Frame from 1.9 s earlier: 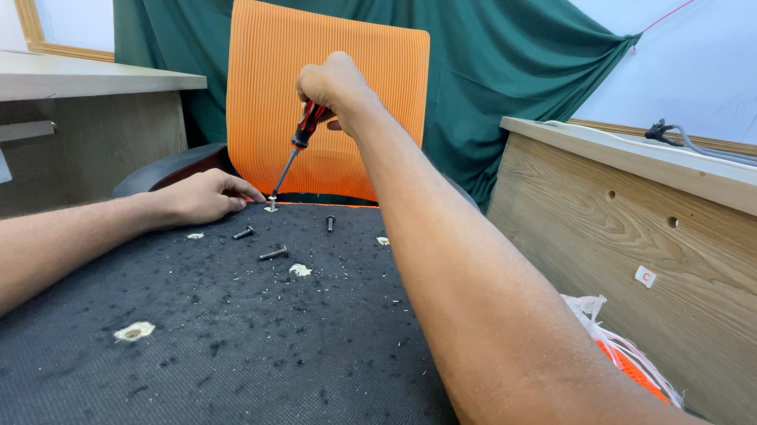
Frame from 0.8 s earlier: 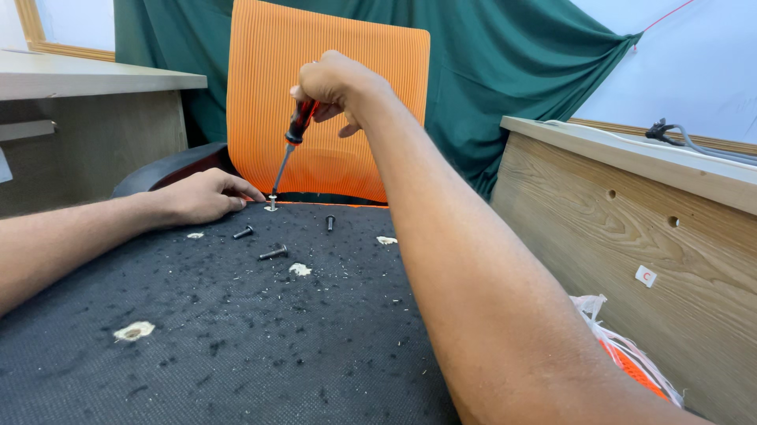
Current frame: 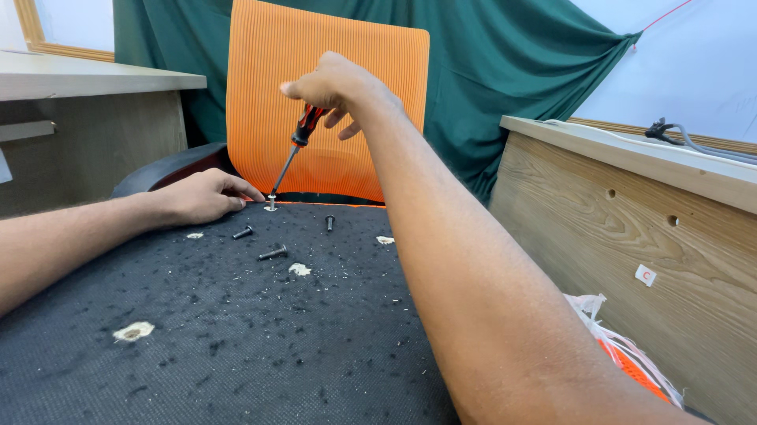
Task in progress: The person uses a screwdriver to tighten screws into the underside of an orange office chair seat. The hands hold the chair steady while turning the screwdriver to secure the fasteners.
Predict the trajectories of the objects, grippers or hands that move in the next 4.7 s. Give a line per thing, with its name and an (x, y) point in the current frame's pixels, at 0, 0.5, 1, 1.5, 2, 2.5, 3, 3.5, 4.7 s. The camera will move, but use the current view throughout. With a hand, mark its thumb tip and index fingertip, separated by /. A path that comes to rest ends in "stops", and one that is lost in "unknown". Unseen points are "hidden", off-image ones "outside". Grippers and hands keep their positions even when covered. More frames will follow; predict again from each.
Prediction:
left hand: (246, 202)/(261, 203) (246, 202)/(261, 204) (246, 203)/(261, 203) (246, 203)/(261, 205) (245, 207)/(271, 188) (263, 204)/(282, 183) (268, 204)/(284, 182) (263, 203)/(286, 181) (258, 201)/(280, 183)
right hand: (293, 90)/(314, 98) (291, 80)/(310, 97) (292, 78)/(316, 96) (293, 83)/(316, 105) (298, 83)/(305, 97) (289, 71)/(322, 85) (305, 82)/(321, 81) (310, 88)/(322, 102) (311, 86)/(319, 90)

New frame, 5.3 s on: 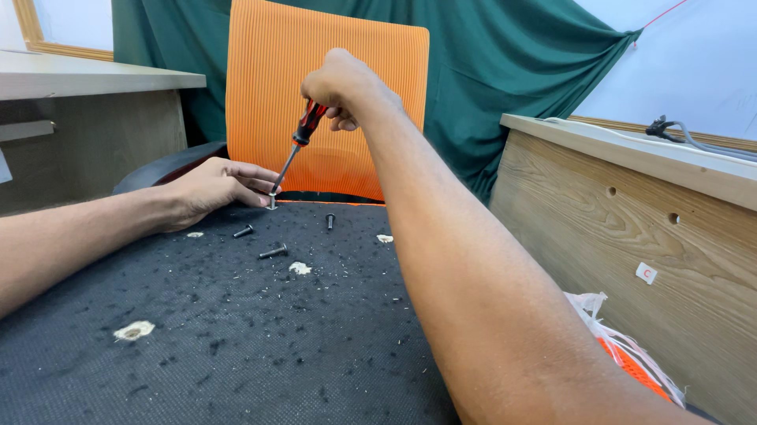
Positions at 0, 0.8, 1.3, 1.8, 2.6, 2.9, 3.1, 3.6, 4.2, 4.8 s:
left hand: (259, 202)/(277, 182) (268, 210)/(270, 193) (267, 209)/(271, 197) stops
right hand: (312, 89)/(325, 103) (300, 87)/(303, 97) (298, 94)/(301, 101) (286, 83)/(291, 75) (317, 79)/(330, 106) (309, 84)/(325, 102) (295, 86)/(302, 98) (297, 76)/(304, 92) (305, 87)/(308, 100) (292, 73)/(325, 69)

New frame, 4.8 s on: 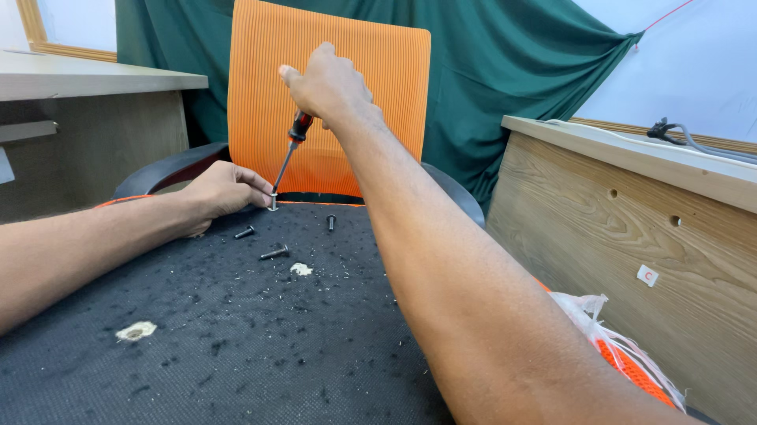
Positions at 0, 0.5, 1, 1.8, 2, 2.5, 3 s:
right hand: (293, 74)/(325, 69) (294, 72)/(317, 82) (293, 76)/(317, 97) (306, 83)/(315, 99) (293, 80)/(310, 94) (280, 75)/(293, 85) (288, 67)/(287, 75)

